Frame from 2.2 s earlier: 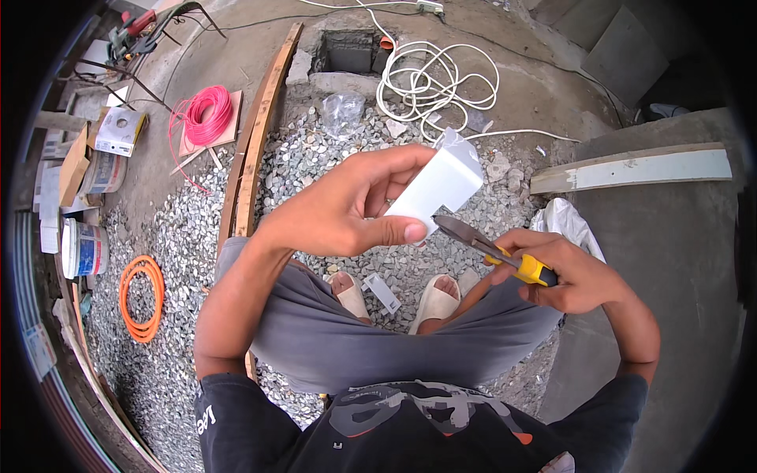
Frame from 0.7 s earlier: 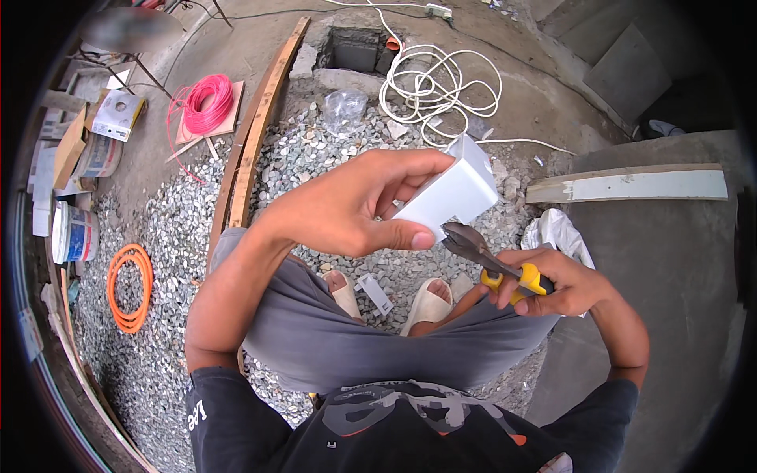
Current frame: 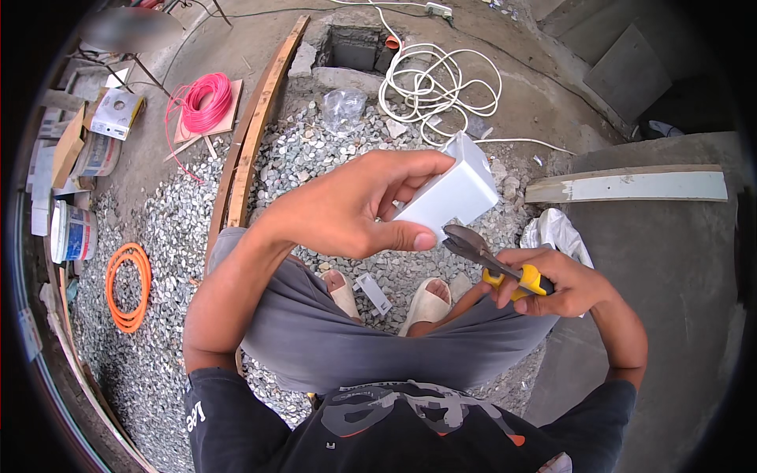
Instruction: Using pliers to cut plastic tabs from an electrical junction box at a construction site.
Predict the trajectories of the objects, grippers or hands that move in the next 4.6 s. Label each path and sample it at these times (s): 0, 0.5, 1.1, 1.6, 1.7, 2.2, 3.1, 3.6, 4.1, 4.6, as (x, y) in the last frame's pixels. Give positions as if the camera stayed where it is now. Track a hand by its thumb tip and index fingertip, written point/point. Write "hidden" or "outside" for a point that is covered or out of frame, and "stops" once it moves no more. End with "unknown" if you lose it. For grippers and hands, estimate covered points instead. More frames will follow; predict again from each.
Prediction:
white plastic junction box: (454, 189) (454, 189) (452, 189) (456, 190) (455, 191) (457, 200) (454, 179) stops
left hand: (433, 243)/(459, 179) (432, 246)/(462, 178) (430, 245)/(458, 180) (433, 247)/(459, 183) (433, 248)/(459, 184) (427, 258)/(458, 192) (438, 251)/(456, 189) (433, 252)/(451, 190) (428, 254)/(441, 205) (431, 257)/(444, 207)
right hand: (519, 312)/(507, 304) (516, 315)/(506, 307) (519, 312)/(505, 297) (519, 310)/(508, 299) (519, 310)/(508, 301) (510, 312)/(514, 309) (530, 297)/(506, 264) (531, 295)/(511, 260) (531, 298)/(509, 258) (534, 298)/(513, 269)

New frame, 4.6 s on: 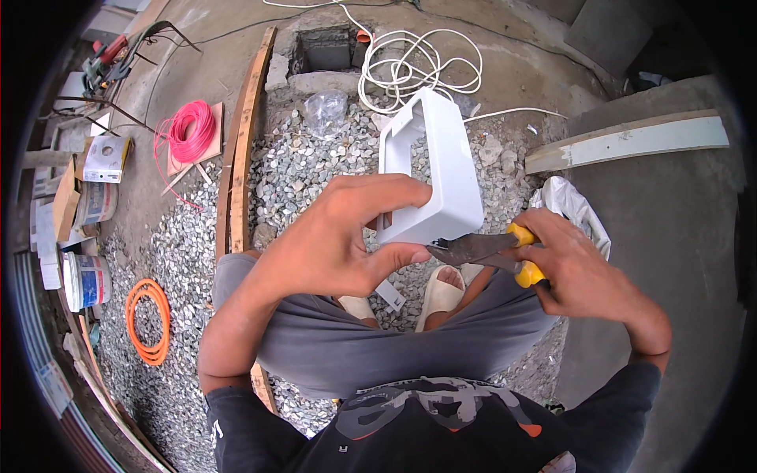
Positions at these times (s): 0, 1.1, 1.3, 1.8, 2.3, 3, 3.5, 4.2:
white plastic junction box: (431, 166) (431, 222) (413, 200) (425, 181) (429, 181) (403, 103) (471, 175) (469, 180)
yellow-handled cutting pliers: (494, 251) (464, 122) (446, 139) (468, 139) (475, 140) (586, 153) (484, 267) (487, 275)
left hand: (420, 256)/(425, 202) (389, 152)/(425, 182) (379, 142)/(399, 156) (400, 145)/(406, 124) (391, 148)/(404, 111) (373, 156)/(368, 90) (424, 228)/(433, 155) (430, 236)/(441, 168)
right hand: (541, 279)/(514, 252) (455, 220)/(451, 166) (433, 220)/(434, 184) (438, 188)/(434, 168) (453, 188)/(442, 173) (545, 200)/(544, 173) (497, 318)/(477, 285) (505, 326)/(489, 319)

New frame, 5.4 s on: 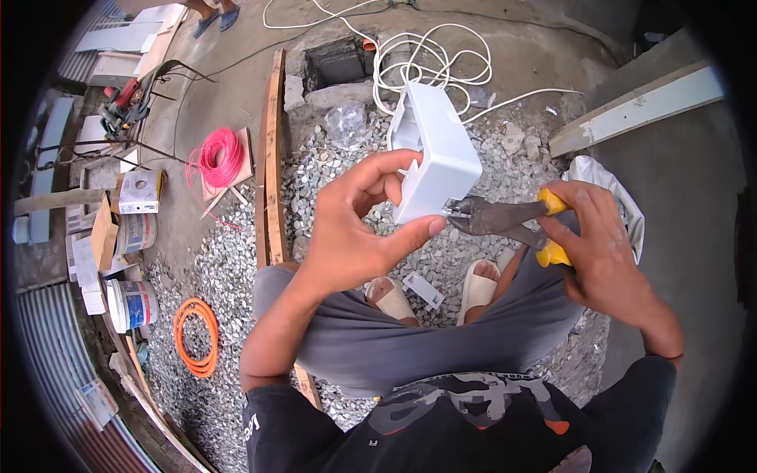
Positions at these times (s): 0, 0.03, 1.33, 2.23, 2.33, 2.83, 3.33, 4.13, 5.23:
yellow-handled cutting pliers: (518, 221) (518, 222) (522, 230) (528, 231) (528, 230) (529, 229) (528, 232) (521, 232) (508, 233)
left hand: (437, 225)/(422, 159) (438, 226)/(423, 160) (440, 239)/(429, 171) (439, 239)/(426, 178) (438, 238)/(424, 179) (437, 239)/(423, 180) (432, 246)/(429, 184) (427, 242)/(438, 188) (432, 247)/(442, 182)
right hand: (573, 259)/(550, 219) (573, 260)/(550, 220) (579, 262)/(554, 229) (593, 251)/(566, 223) (592, 252)/(566, 224) (591, 249)/(565, 221) (587, 261)/(564, 228) (577, 258)/(554, 230) (551, 257)/(554, 241)

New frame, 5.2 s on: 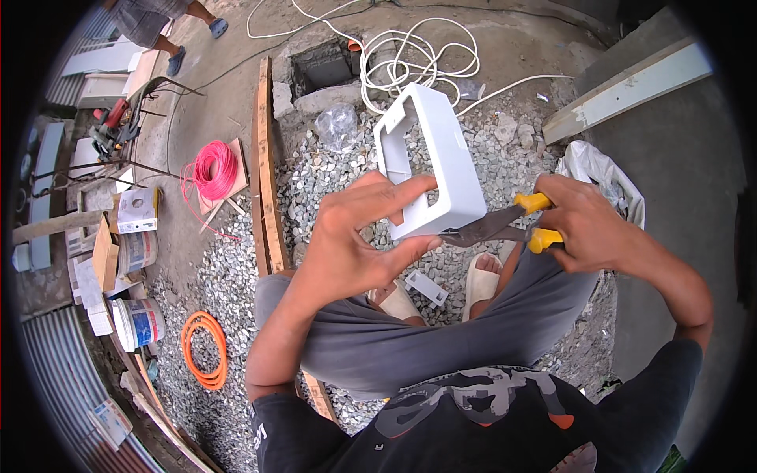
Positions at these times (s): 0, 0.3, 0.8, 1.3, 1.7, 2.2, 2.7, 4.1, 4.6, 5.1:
white plastic junction box: (429, 161) (423, 166) (426, 162) (427, 156) (425, 155) (424, 152) (423, 150) (416, 152) (413, 153) (432, 195)
yellow-handled cutting pliers: (506, 225) (498, 226) (500, 226) (505, 225) (504, 224) (502, 225) (501, 224) (500, 229) (497, 220) (528, 215)
left hand: (429, 247)/(432, 179) (424, 243)/(424, 177) (432, 244)/(421, 169) (434, 243)/(417, 166) (430, 242)/(413, 167) (430, 238)/(408, 161) (430, 238)/(405, 163) (427, 248)/(410, 179) (423, 236)/(406, 165) (400, 175)/(408, 152)
right hand: (552, 246)/(554, 230) (548, 251)/(547, 236) (547, 255)/(527, 224) (558, 255)/(537, 219) (556, 257)/(535, 220) (552, 262)/(535, 227) (547, 261)/(535, 222) (550, 260)/(540, 229) (555, 249)/(540, 220) (550, 258)/(538, 234)

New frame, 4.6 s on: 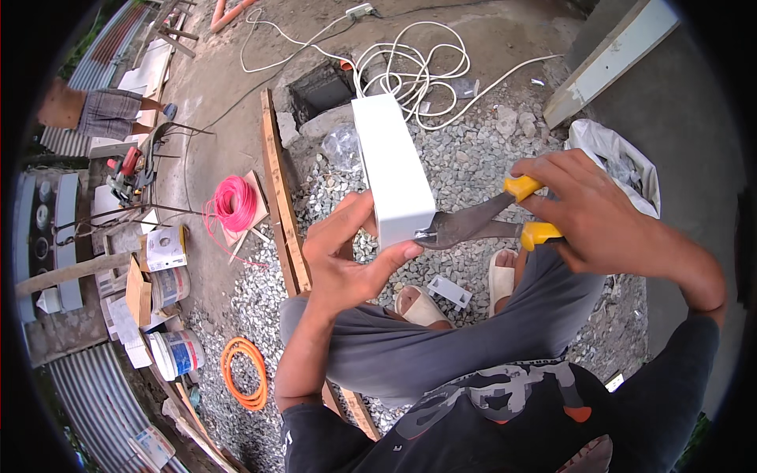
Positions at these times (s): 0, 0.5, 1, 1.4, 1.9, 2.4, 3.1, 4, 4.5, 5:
white plastic junction box: (394, 170) (421, 205) (417, 190) (417, 188) (416, 191) (418, 191) (414, 190) (411, 184) (423, 196) (411, 190)
yellow-handled cutting pliers: (492, 219) (524, 208) (499, 246) (499, 244) (501, 243) (503, 244) (506, 243) (491, 233) stops
left hand: (417, 246)/(389, 182) (385, 193)/(395, 168) (420, 219)/(406, 166) (422, 229)/(410, 172) (424, 237)/(414, 176) (428, 240)/(418, 179) (427, 244)/(423, 186) (412, 234)/(394, 168) (424, 248)/(410, 180) (418, 247)/(416, 184)
right hand: (556, 239)/(535, 211) (553, 248)/(536, 226) (517, 290)/(497, 269) (517, 286)/(494, 267) (520, 283)/(499, 269) (522, 281)/(503, 262) (527, 279)/(507, 257) (510, 271)/(485, 251) (518, 276)/(488, 257) (516, 267)/(497, 259)

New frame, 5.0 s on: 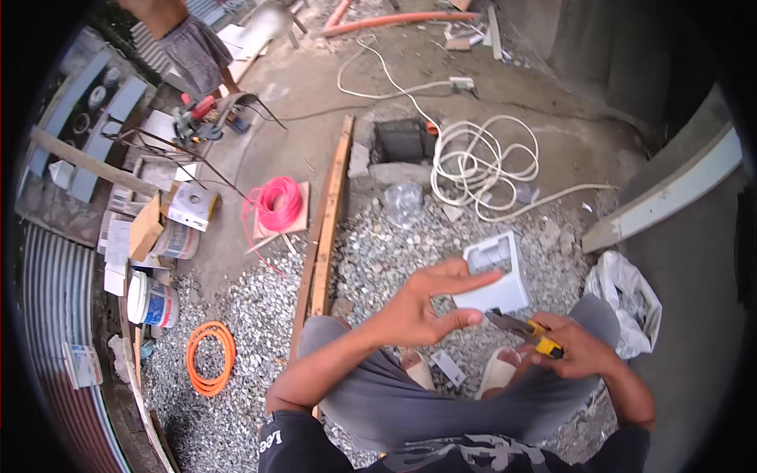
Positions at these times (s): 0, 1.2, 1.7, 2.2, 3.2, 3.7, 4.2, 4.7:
white plastic junction box: (493, 274) (502, 263) (484, 262) (487, 264) (506, 270) (520, 285) (518, 262) (511, 290)
yellow-handled cutting pliers: (526, 332) (527, 230) (509, 231) (517, 244) (538, 229) (587, 233) (527, 330) (516, 339)
left hand: (478, 320)/(500, 272) (478, 240)/(483, 231) (463, 233)/(463, 226) (464, 238)/(471, 227) (454, 210)/(452, 190) (496, 305)/(507, 257) (476, 284)/(482, 232) (489, 311)/(501, 261)
right hand: (533, 362)/(521, 351) (500, 277)/(512, 249) (481, 267)/(486, 261) (492, 257)/(491, 257) (524, 278)/(518, 272) (544, 306)/(553, 248) (534, 368)/(524, 353) (524, 373)/(510, 350)

